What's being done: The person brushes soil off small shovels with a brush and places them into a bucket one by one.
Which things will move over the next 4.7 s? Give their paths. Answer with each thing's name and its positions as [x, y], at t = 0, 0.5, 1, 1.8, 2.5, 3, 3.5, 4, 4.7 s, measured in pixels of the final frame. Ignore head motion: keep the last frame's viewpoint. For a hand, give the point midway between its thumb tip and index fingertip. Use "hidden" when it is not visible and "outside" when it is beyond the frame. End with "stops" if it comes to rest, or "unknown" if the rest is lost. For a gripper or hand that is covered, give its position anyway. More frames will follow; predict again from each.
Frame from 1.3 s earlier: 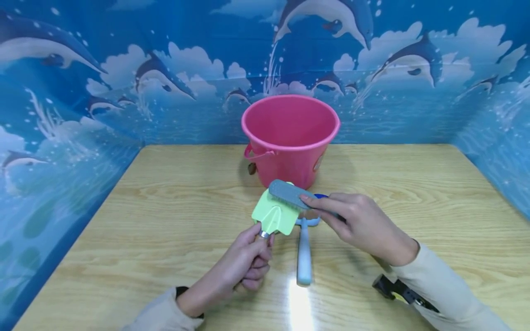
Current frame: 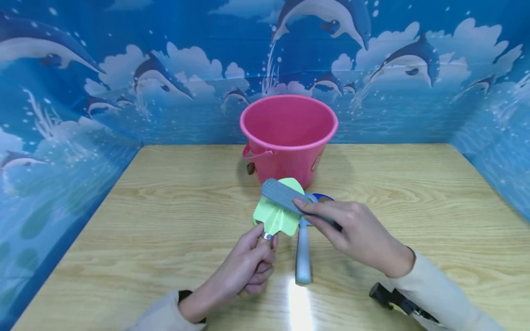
gray-blue scrub brush: [296, 201] [318, 179] [291, 201] [400, 249] [398, 246] [395, 247] [392, 249] [389, 250] [375, 245]
mint green shovel with wooden handle: [271, 229] [263, 221] [256, 216] [259, 122] hidden hidden hidden hidden hidden
green shovel with yellow handle: hidden [273, 237] [273, 237] [273, 237] [273, 237] [273, 237] [273, 237] [273, 237] [260, 238]
left hand: [274, 252] [267, 245] [264, 239] [251, 139] [279, 132] [276, 132] [282, 144] [273, 139] [256, 252]
right hand: [300, 214] [321, 186] [303, 217] [404, 255] [402, 253] [398, 255] [395, 255] [393, 256] [377, 251]

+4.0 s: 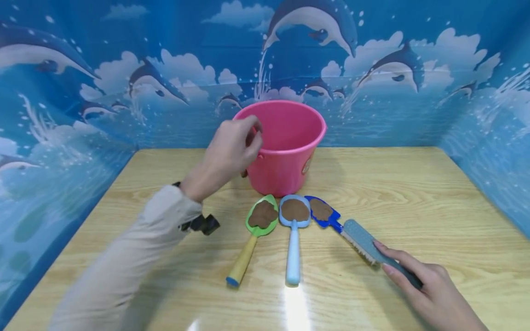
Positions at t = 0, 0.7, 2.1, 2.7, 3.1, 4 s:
gray-blue scrub brush: [376, 249] [362, 244] [296, 201] [286, 221] [287, 212] [277, 230]
green shovel with yellow handle: [253, 237] [250, 238] [246, 251] stops
brown clump of soil: [263, 214] [263, 214] [252, 224] [253, 225] [254, 223] [248, 222]
left hand: [264, 143] [248, 254] [256, 278] stops
right hand: [380, 255] [364, 250] [292, 221] [290, 230] [292, 223] [281, 243]

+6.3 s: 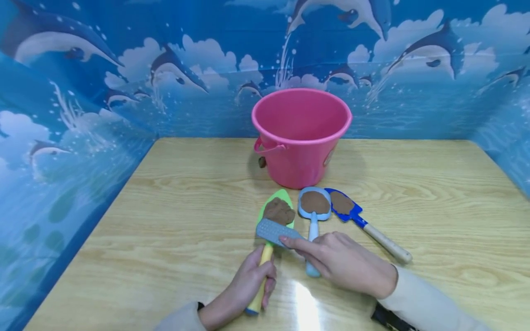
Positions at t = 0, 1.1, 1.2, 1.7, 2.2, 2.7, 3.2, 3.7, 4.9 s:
gray-blue scrub brush: [287, 236] [296, 235] [296, 223] [292, 230] [299, 212] [295, 224] [298, 218] [302, 206] [303, 206]
brown clump of soil: [279, 211] [276, 210] [270, 212] [283, 210] [277, 223] [278, 213] [280, 226] [280, 221] [280, 221]
right hand: [292, 249] [300, 242] [301, 237] [297, 238] [303, 223] [301, 239] [309, 227] [312, 216] [311, 220]

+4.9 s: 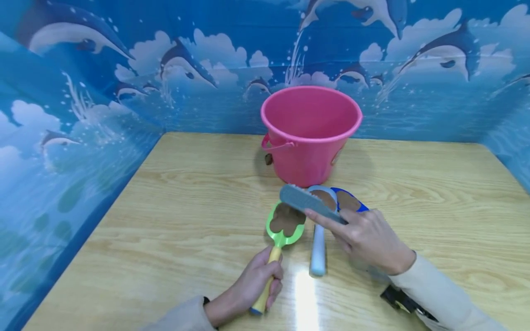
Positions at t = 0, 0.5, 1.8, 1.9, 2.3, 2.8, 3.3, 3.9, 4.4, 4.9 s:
gray-blue scrub brush: [311, 204] [303, 220] [314, 198] [304, 211] [302, 221] [303, 214] [303, 210] [299, 222] [299, 225] [305, 205]
brown clump of soil: [287, 219] [281, 213] [285, 213] [281, 221] [288, 206] [281, 221] [282, 220] [278, 215] [281, 211] [277, 214]
right hand: [319, 218] [311, 233] [319, 216] [312, 226] [311, 234] [308, 229] [307, 229] [307, 236] [307, 240] [311, 224]

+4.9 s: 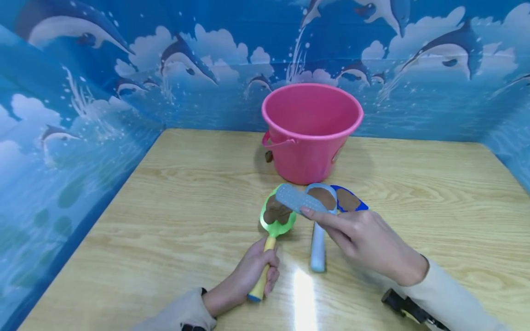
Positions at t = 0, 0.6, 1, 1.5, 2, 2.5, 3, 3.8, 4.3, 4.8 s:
gray-blue scrub brush: [305, 202] [307, 210] [299, 219] [302, 207] [306, 199] [296, 221] [302, 212] [311, 199] [309, 207] [295, 234]
brown clump of soil: [277, 211] [276, 211] [281, 207] [282, 216] [284, 212] [274, 224] [280, 218] [287, 202] [287, 208] [286, 214]
right hand: [311, 222] [312, 225] [305, 233] [308, 221] [312, 214] [303, 233] [309, 225] [318, 213] [322, 220] [303, 241]

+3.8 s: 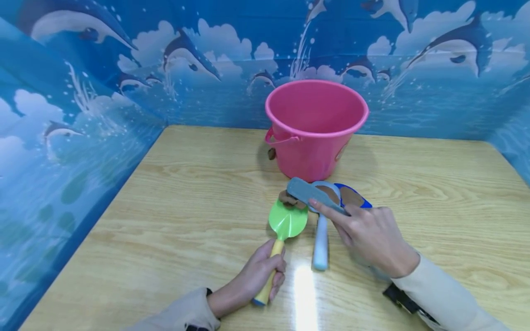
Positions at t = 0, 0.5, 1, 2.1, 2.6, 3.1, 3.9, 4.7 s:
gray-blue scrub brush: [316, 197] [313, 205] [298, 232] [311, 199] [314, 194] [328, 188] [303, 216] [298, 221]
brown clump of soil: [291, 200] [290, 206] [289, 212] [293, 201] [293, 194] [301, 202] hidden hidden
right hand: [322, 211] [326, 218] [306, 239] [317, 210] [319, 207] [329, 200] [309, 224] [305, 232]

